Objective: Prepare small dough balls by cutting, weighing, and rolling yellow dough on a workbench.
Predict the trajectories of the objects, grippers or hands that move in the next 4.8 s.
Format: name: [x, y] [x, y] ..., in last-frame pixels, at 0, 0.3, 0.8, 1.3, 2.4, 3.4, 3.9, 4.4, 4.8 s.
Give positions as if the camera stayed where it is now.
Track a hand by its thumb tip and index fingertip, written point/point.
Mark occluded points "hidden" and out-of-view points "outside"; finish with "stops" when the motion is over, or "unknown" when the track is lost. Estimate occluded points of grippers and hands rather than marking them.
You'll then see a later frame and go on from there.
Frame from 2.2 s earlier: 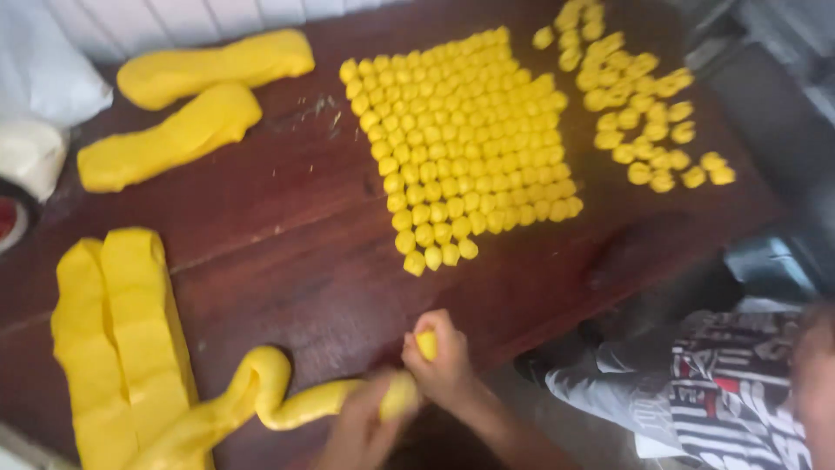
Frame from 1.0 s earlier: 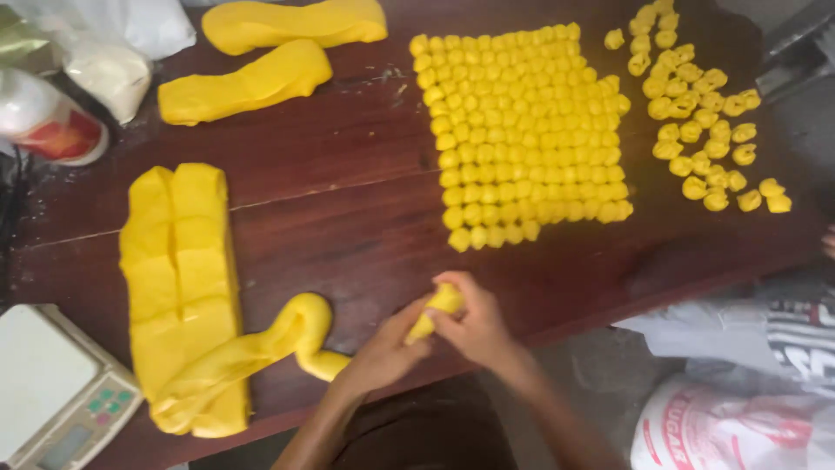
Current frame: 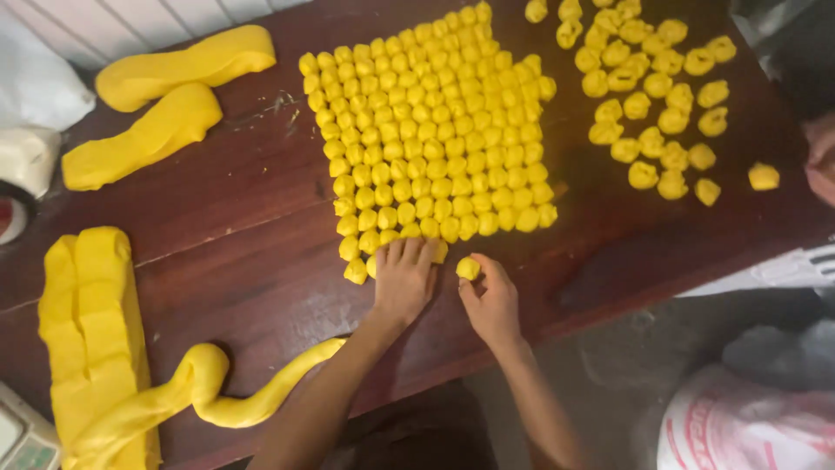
long yellow dough rope: [203, 368] [203, 368] [182, 356] [125, 390] [19, 456] [64, 441] [47, 415] [20, 432] [48, 407]
small yellow dough ball: [467, 268] [452, 250] [445, 247] stops
left hand: [433, 267]/[433, 245] [435, 264]/[437, 244] [306, 362]/[285, 323] [232, 394]/[242, 362] [113, 466]/[105, 440] [151, 445]/[159, 424] [146, 449]/[154, 423] [119, 468]/[127, 438] [139, 448]/[141, 425]
right hand: [464, 280]/[472, 254] [452, 264]/[463, 238] [406, 318]/[424, 292] [253, 375]/[261, 352] outside outside outside outside outside

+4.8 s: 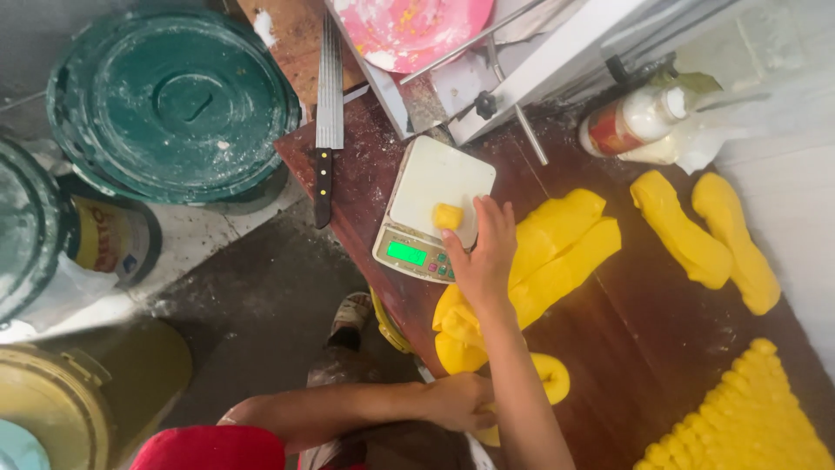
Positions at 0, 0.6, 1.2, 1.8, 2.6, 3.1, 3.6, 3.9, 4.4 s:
long yellow dough rope: [548, 373] [533, 405] [595, 458] [577, 426] [578, 438] [566, 424] [577, 414] [573, 415] [548, 442]
small yellow dough ball: [447, 215] [489, 290] outside outside stops
left hand: [491, 422]/[503, 408] [466, 433]/[482, 415] outside outside outside outside outside outside outside
right hand: [445, 234]/[476, 200] [491, 297]/[510, 284] outside outside outside outside outside outside outside

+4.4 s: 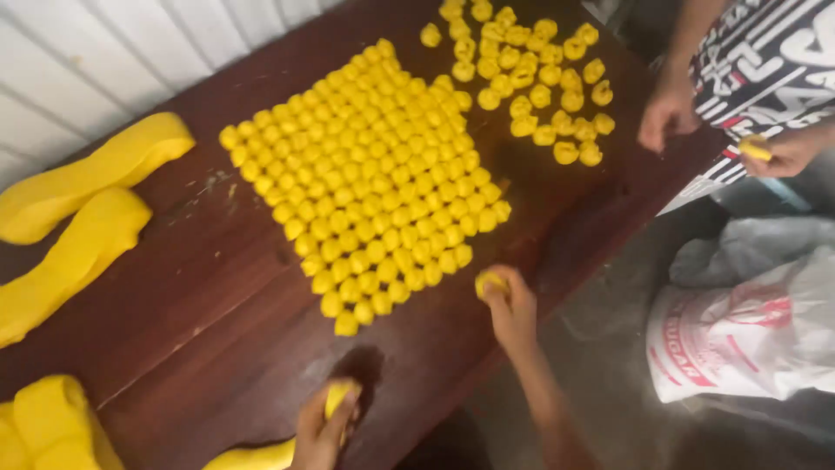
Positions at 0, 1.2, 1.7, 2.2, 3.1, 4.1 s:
long yellow dough rope: [267, 458] outside outside [235, 457] outside outside
small yellow dough ball: [491, 283] [472, 250] stops
small yellow dough ball: hidden hidden [456, 360] [485, 233] [485, 245] [485, 245]
small yellow dough ball: hidden hidden hidden hidden [364, 414] [507, 237]
left hand: [352, 399]/[357, 394] outside [349, 429]/[352, 431] [313, 399]/[318, 389] outside [318, 413]/[297, 362]
right hand: [488, 289]/[491, 285] outside [435, 349]/[451, 350] [481, 241]/[494, 225] [344, 414]/[354, 406] [315, 430]/[308, 392]

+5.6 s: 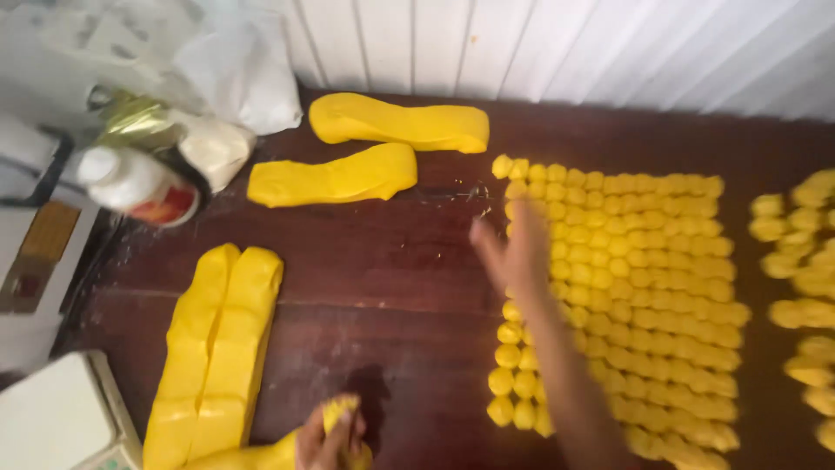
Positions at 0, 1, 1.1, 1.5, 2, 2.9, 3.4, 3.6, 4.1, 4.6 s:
long yellow dough rope: [274, 457] [354, 385] [361, 378] [351, 393] outside [333, 403] [266, 406] [240, 454] [261, 454] [356, 399]
small yellow dough ball: hidden [437, 370] [455, 340] [499, 159] [486, 154] stops
small yellow dough ball: hidden hidden hidden hidden [364, 406] [488, 175] stops
small yellow dough ball: hidden hidden hidden hidden hidden hidden hidden [351, 431] [438, 416] [504, 178]
right hand: [473, 229]/[496, 204] [419, 370]/[438, 364] [448, 338]/[460, 334] [492, 165]/[512, 148] [344, 416]/[355, 386] [480, 183]/[500, 166] [364, 378]/[372, 353] [343, 439]/[349, 406] [425, 397]/[440, 401] [497, 184]/[518, 167]

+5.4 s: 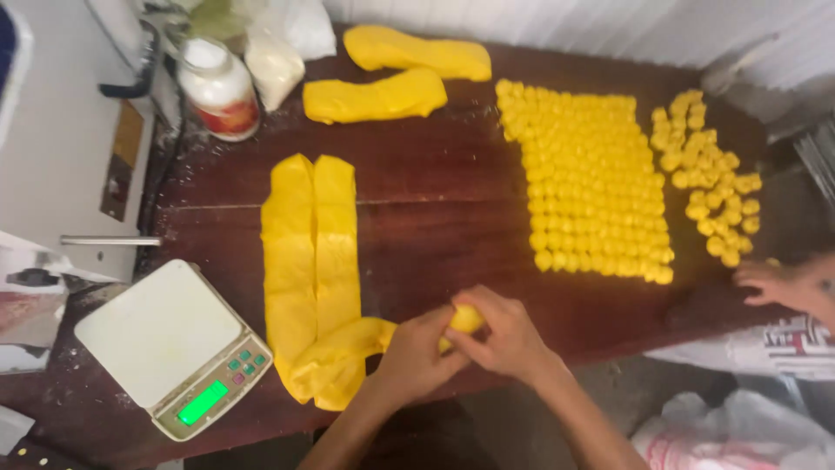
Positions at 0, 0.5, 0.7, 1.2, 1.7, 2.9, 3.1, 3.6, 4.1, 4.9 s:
long yellow dough rope: [355, 342] [380, 334] [422, 337] [434, 268] [353, 328] [484, 315] [476, 309] [473, 306] [481, 307] [471, 325]
small yellow dough ball: [466, 317] [506, 272] [540, 188] [534, 146] hidden [536, 147] stops
left hand: [471, 349]/[464, 318] [449, 320]/[450, 311] [433, 331]/[415, 297] [436, 277]/[424, 239] [331, 361]/[311, 337] [453, 286]/[436, 256] [441, 313]/[433, 286] [420, 316]/[413, 273] [435, 325]/[422, 286] [503, 331]/[498, 297]
right hand: [451, 331]/[457, 296] [484, 270]/[499, 269] [531, 204]/[528, 195] [514, 147]/[534, 133] [449, 308]/[449, 302] [492, 294]/[501, 268] [455, 309]/[459, 289] [424, 289]/[434, 277] [426, 308]/[434, 295] [534, 306]/[542, 295]

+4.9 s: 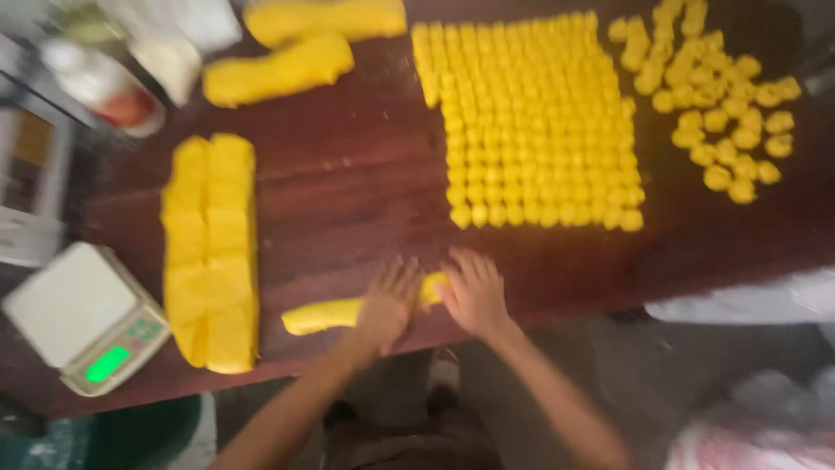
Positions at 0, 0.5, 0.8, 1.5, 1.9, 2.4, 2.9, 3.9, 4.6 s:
long yellow dough rope: [372, 307] [371, 300] [357, 293] [385, 319] [296, 201] [382, 245] [376, 269] [398, 268] [302, 291]
left hand: [426, 308]/[419, 270] [448, 295]/[435, 250] [349, 314]/[340, 272] [370, 353]/[356, 310] [258, 177]/[227, 140] [416, 249]/[404, 210] [451, 326]/[454, 279] [492, 288]/[489, 236] [365, 325]/[371, 314]
right hand: [438, 282]/[447, 269] [443, 274]/[453, 251] [406, 305]/[416, 270] [414, 328]/[428, 291] [289, 173]/[303, 127] [440, 216]/[473, 174] [459, 311]/[485, 276] [514, 274]/[524, 258] [351, 297]/[365, 291]

